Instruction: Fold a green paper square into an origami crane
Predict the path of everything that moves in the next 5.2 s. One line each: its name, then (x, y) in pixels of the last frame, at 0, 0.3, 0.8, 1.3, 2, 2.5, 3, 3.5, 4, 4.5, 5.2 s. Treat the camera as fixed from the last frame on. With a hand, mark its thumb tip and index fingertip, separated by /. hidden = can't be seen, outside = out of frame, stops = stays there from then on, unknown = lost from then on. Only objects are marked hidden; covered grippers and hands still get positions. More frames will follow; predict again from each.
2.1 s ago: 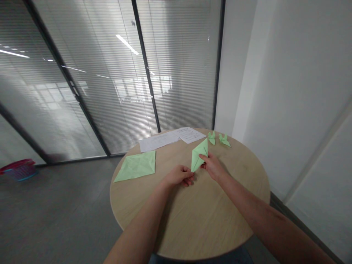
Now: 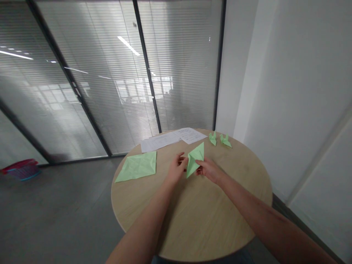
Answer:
left hand: (187, 158)/(185, 154) (191, 161)/(190, 166) (192, 162)/(189, 160) (198, 171)/(192, 159) (188, 160)/(186, 151) (190, 162)/(191, 158) (186, 163)/(190, 161) (187, 162)/(187, 153) (190, 159)/(190, 165) (194, 168)/(193, 169) (189, 160)/(188, 164)

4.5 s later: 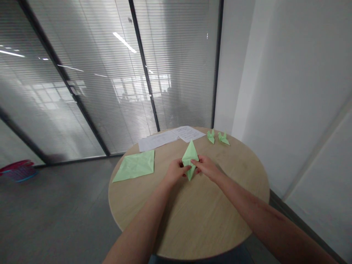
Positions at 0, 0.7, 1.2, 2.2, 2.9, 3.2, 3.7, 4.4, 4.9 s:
left hand: (192, 167)/(190, 167) (187, 159)/(185, 163) (187, 159)/(186, 165) (183, 162)/(185, 165) (183, 159)/(184, 160) (184, 159)/(184, 157) (184, 163)/(187, 158) (184, 162)/(186, 157) (183, 158)/(184, 158)

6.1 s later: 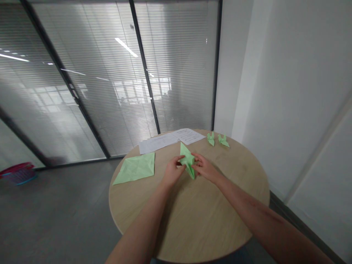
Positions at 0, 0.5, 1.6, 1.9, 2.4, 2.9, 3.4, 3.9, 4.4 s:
partly folded green origami paper: (188, 160) (187, 160) (188, 162) (190, 163) (194, 165) (194, 163) (189, 163) (192, 163) (192, 163)
left hand: (186, 165)/(184, 157) (186, 163)/(184, 157) (182, 164)/(186, 159) (185, 160)/(189, 161) (188, 161)/(190, 158) (189, 163)/(189, 157) (182, 161)/(187, 156) (177, 157)/(188, 157) (186, 160)/(187, 157)
right hand: (191, 167)/(190, 155) (192, 165)/(189, 156) (195, 165)/(193, 159) (194, 161)/(194, 160) (194, 160)/(194, 158) (196, 158)/(195, 157) (193, 162)/(192, 157) stops

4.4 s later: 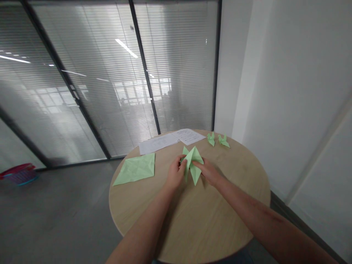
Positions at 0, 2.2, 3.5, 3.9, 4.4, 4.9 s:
partly folded green origami paper: (193, 164) (188, 168) (186, 172) (187, 172) (185, 172) (184, 171)
right hand: (192, 162)/(191, 160) (194, 159)/(184, 163) (191, 163)/(183, 164) (187, 172)/(183, 166) (190, 163)/(183, 165) (185, 174)/(185, 172)

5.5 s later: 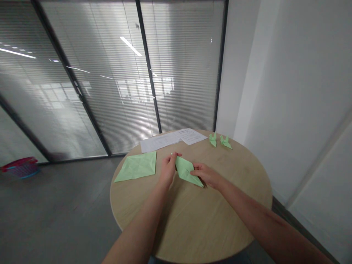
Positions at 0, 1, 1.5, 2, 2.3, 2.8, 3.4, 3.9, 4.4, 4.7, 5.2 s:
partly folded green origami paper: (186, 170) (190, 171) (194, 163) (193, 162) (194, 163) (195, 161) (192, 162) (192, 164) (191, 164) (191, 163) (188, 158)
left hand: (177, 152)/(181, 156) (184, 157)/(183, 163) (180, 156)/(182, 160) (189, 163)/(185, 169) (188, 160)/(185, 163) (187, 160)/(186, 162) (190, 164)/(187, 159) (191, 161)/(190, 165) (191, 163)/(191, 165) (192, 165)/(191, 165) (187, 163)/(189, 163)
right hand: (189, 175)/(186, 173) (190, 169)/(190, 173) (194, 163)/(196, 168) (193, 163)/(194, 167) (194, 163)/(193, 166) (194, 161)/(192, 164) (192, 163)/(197, 152) (193, 164)/(195, 164) (193, 163)/(191, 163) (194, 161)/(188, 162) (190, 167)/(187, 167)

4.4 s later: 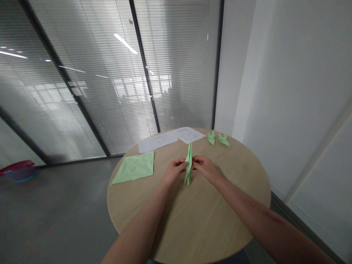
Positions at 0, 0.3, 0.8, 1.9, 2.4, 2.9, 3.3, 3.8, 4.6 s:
left hand: (189, 163)/(189, 165) (190, 165)/(189, 165) (185, 163)/(186, 163) (181, 163)/(180, 154) (183, 163)/(187, 161) (184, 163)/(187, 158) (186, 162)/(188, 159) (187, 162)/(188, 160) (189, 161)/(191, 162)
right hand: (191, 163)/(189, 162) (192, 161)/(186, 162) (188, 167)/(185, 167) (186, 168)/(184, 168) (186, 168)/(184, 167) (188, 166)/(185, 163) (189, 165)/(184, 163) (191, 164)/(192, 158) (192, 164)/(190, 160)

